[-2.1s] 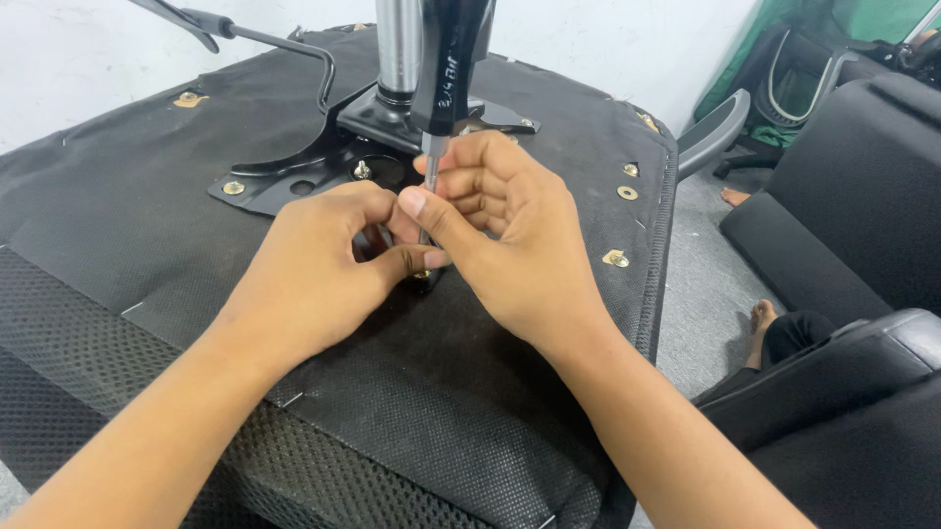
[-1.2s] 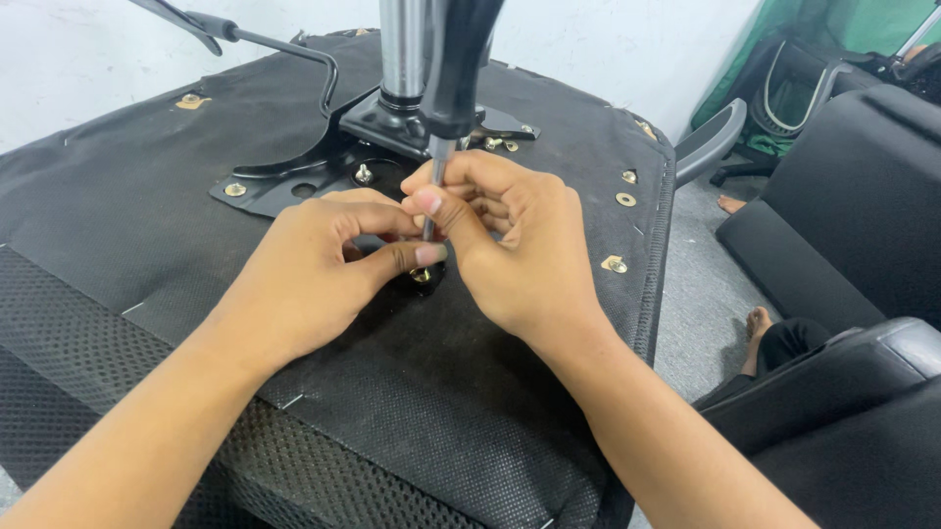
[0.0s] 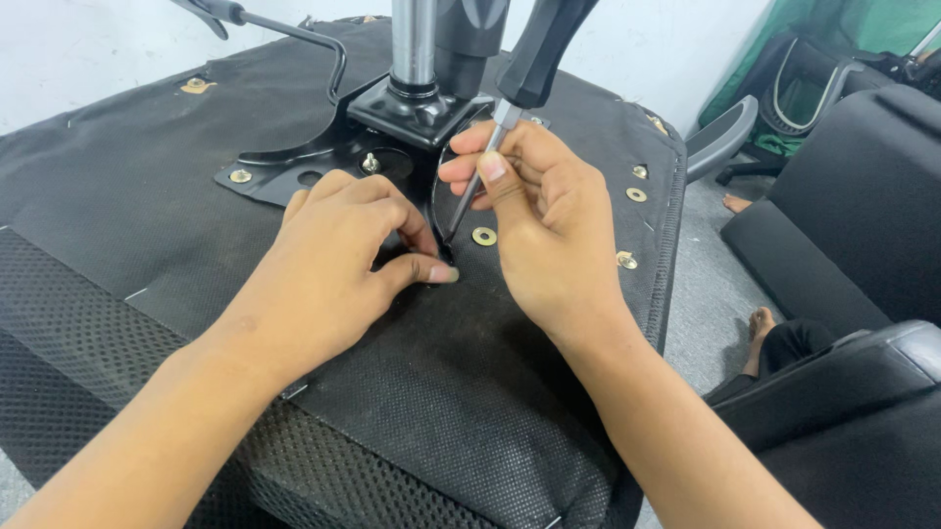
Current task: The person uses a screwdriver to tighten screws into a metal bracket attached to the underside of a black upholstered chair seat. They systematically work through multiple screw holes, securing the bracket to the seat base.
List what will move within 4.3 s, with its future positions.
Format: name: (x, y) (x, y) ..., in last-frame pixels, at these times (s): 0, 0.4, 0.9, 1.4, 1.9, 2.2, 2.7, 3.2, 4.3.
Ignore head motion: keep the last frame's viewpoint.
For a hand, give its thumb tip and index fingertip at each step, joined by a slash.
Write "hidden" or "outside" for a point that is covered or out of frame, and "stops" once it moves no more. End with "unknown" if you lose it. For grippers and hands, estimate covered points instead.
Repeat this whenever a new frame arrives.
black-handled screwdriver: (525, 79) (516, 82) (492, 90) (495, 87) (497, 116) (488, 123) (496, 108) (450, 102) (463, 104)
left hand: (445, 277)/(421, 262) (447, 284)/(419, 265) (443, 282)/(425, 258) (445, 246)/(441, 230) (451, 247)/(439, 233) (451, 253)/(447, 220) (447, 244)/(444, 226) (447, 244)/(429, 230) (454, 248)/(450, 240)
right hand: (489, 153)/(458, 146) (478, 155)/(450, 152) (462, 167)/(436, 164) (467, 171)/(443, 163) (450, 186)/(424, 166) (435, 189)/(456, 169) (457, 173)/(433, 139) (435, 191)/(443, 167) (431, 176)/(431, 183)

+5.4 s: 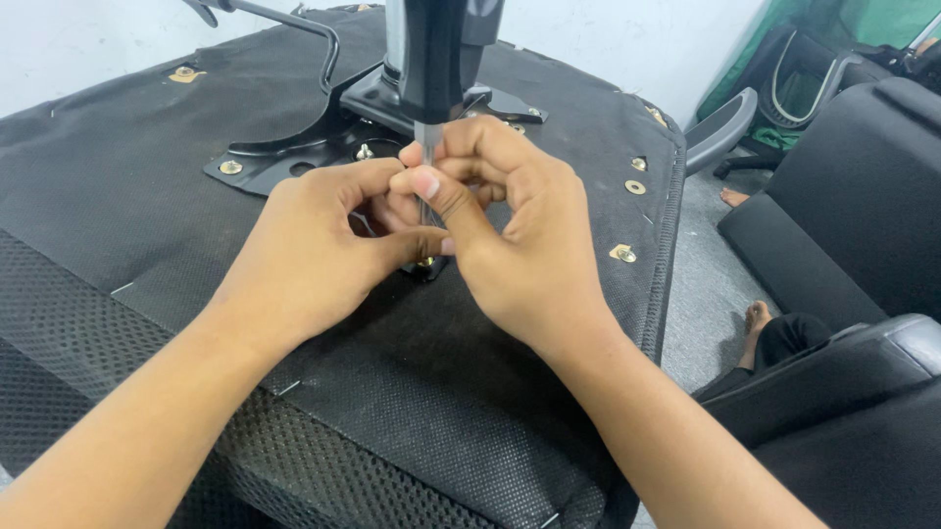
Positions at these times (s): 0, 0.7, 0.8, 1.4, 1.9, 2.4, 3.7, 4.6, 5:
black-handled screwdriver: (431, 94) (455, 95) (462, 97) (467, 98) (462, 107) (479, 99) (606, 118) (581, 125) (579, 124)
left hand: (436, 246)/(415, 223) (447, 235)/(427, 237) (444, 237)/(424, 242) (450, 248)/(399, 248) (442, 244)/(398, 241) (430, 238)/(416, 222) (443, 277)/(412, 257) (444, 271)/(382, 237) (437, 251)/(387, 264)
right hand: (421, 174)/(425, 170) (426, 160)/(430, 174) (427, 156)/(427, 155) (419, 166)/(421, 146) (429, 171)/(421, 168) (416, 171)/(430, 96) (533, 121)/(544, 126) (517, 138)/(523, 147) (519, 137)/(524, 147)

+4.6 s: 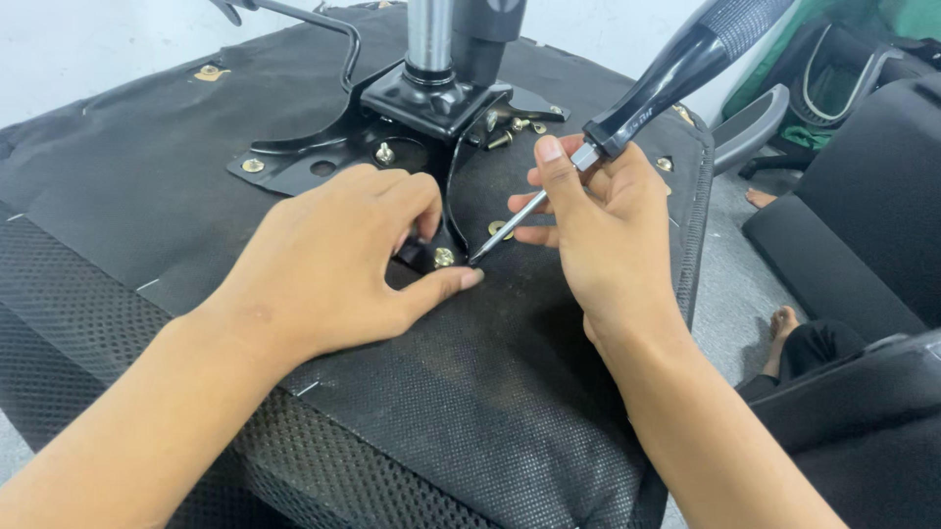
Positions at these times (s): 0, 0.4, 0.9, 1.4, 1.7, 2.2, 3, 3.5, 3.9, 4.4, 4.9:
black-handled screwdriver: (613, 131) (612, 130) (596, 123) (571, 116) (577, 120) (576, 118) (577, 121) (576, 123) (531, 146) (520, 153) (527, 150)
brass screw: (443, 259) (442, 252) (442, 256) (442, 253) (439, 260) (436, 251) (436, 216) (421, 220) (408, 217) (390, 209) (417, 222)
left hand: (472, 276)/(411, 241) (464, 255)/(413, 268) (466, 268)/(438, 248) (474, 248)/(425, 262) (460, 278)/(413, 266) (474, 248)/(414, 262) (471, 219)/(417, 214) (424, 208)/(430, 203) (419, 194)/(413, 195) (404, 183)/(393, 178) (429, 199)/(424, 195)
right hand: (548, 143)/(552, 152) (550, 142)/(553, 151) (550, 141)/(547, 155) (557, 142)/(548, 165) (573, 144)/(544, 169) (568, 145)/(542, 170) (569, 144)/(543, 169) (568, 150)/(545, 177) (500, 193)/(524, 201) (467, 234)/(509, 204) (469, 239)/(508, 212)

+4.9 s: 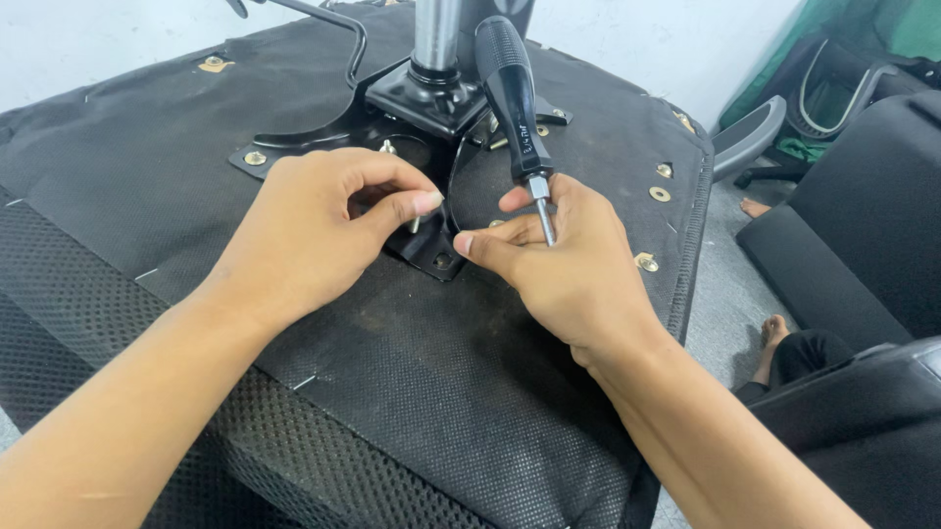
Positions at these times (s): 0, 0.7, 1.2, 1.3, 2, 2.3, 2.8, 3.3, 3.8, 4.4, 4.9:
brass screw: (416, 222) (418, 219) (442, 231) (444, 242) (439, 250) (442, 257) (443, 257) (442, 264) (440, 256) (440, 258) (448, 256)
left hand: (428, 200)/(424, 195) (424, 205)/(424, 200) (440, 224)/(450, 209) (439, 230)/(452, 215) (435, 237)/(449, 223) (437, 240)/(451, 224) (415, 243)/(452, 228) (450, 251)/(455, 242) (437, 243)/(454, 224) (437, 251)/(455, 229) (446, 256)/(460, 235)
right hand: (468, 240)/(508, 214) (446, 255)/(511, 204) (452, 255)/(498, 206) (451, 255)/(499, 206) (453, 254)/(502, 208) (455, 254)/(501, 209) (457, 256)/(502, 209) (456, 250)/(502, 207) (456, 253)/(503, 208) (458, 250)/(503, 206) (466, 249)/(502, 208)

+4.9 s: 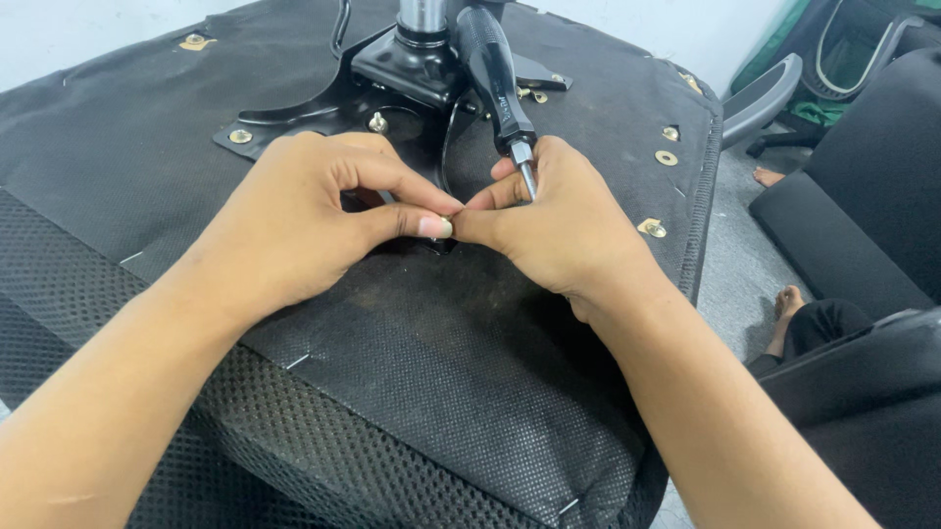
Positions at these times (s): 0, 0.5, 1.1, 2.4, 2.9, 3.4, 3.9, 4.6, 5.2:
black-handled screwdriver: (512, 123) (509, 121) (527, 124) (526, 124) (526, 125) (526, 125) (525, 124) (512, 118) (593, 55)
left hand: (441, 226)/(455, 205) (446, 240)/(436, 219) (447, 244)/(445, 223) (462, 266)/(431, 199) (444, 239)/(447, 221) (444, 235)/(428, 208) (456, 254)/(420, 224) (450, 236)/(429, 223) (438, 237)/(430, 217)
right hand: (462, 219)/(500, 176) (469, 200)/(503, 167) (514, 158)/(522, 163) (512, 155)/(518, 168) (514, 157)/(521, 172) (512, 154)/(519, 171) (512, 155)/(519, 172) (519, 132)/(511, 166) (560, 76)/(565, 56)

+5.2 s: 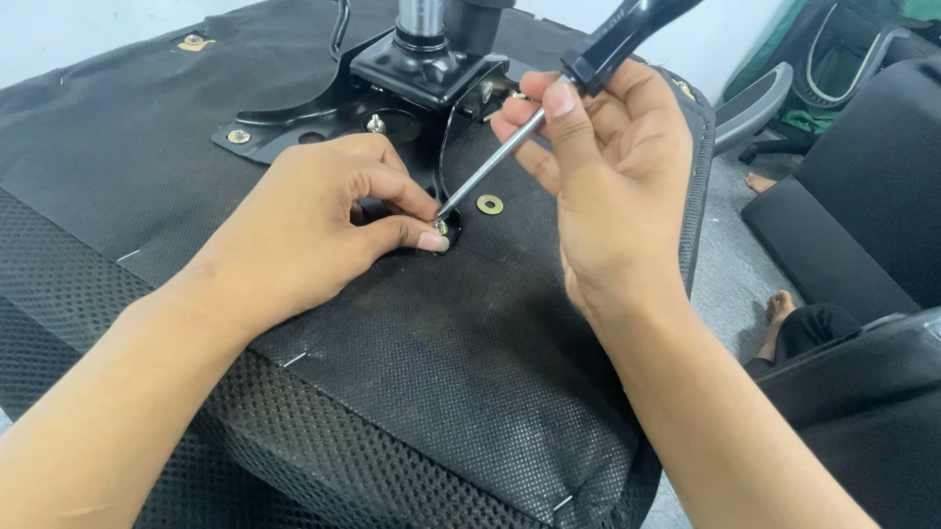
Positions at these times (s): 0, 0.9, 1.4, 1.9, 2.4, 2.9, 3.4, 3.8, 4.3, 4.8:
black-handled screwdriver: (594, 65) (546, 64) (524, 58) (473, 52) (480, 52) (471, 52) (453, 53) (457, 50) (473, 56) (452, 59)
left hand: (439, 241)/(431, 221) (431, 246)/(428, 221) (454, 244)/(425, 216) (447, 235)/(443, 213) (445, 208)/(441, 199) (422, 210)/(444, 201) (434, 208)/(431, 191) (429, 210)/(433, 204) (455, 244)/(444, 191) (433, 221)/(424, 202)
right hand: (561, 84)/(566, 65) (484, 130)/(510, 60) (466, 131)/(503, 57) (430, 135)/(442, 131) (439, 131)/(432, 118) (427, 148)/(438, 130) (417, 155)/(448, 141) (428, 137)/(404, 95) (435, 147)/(436, 146) (428, 155)/(416, 132)

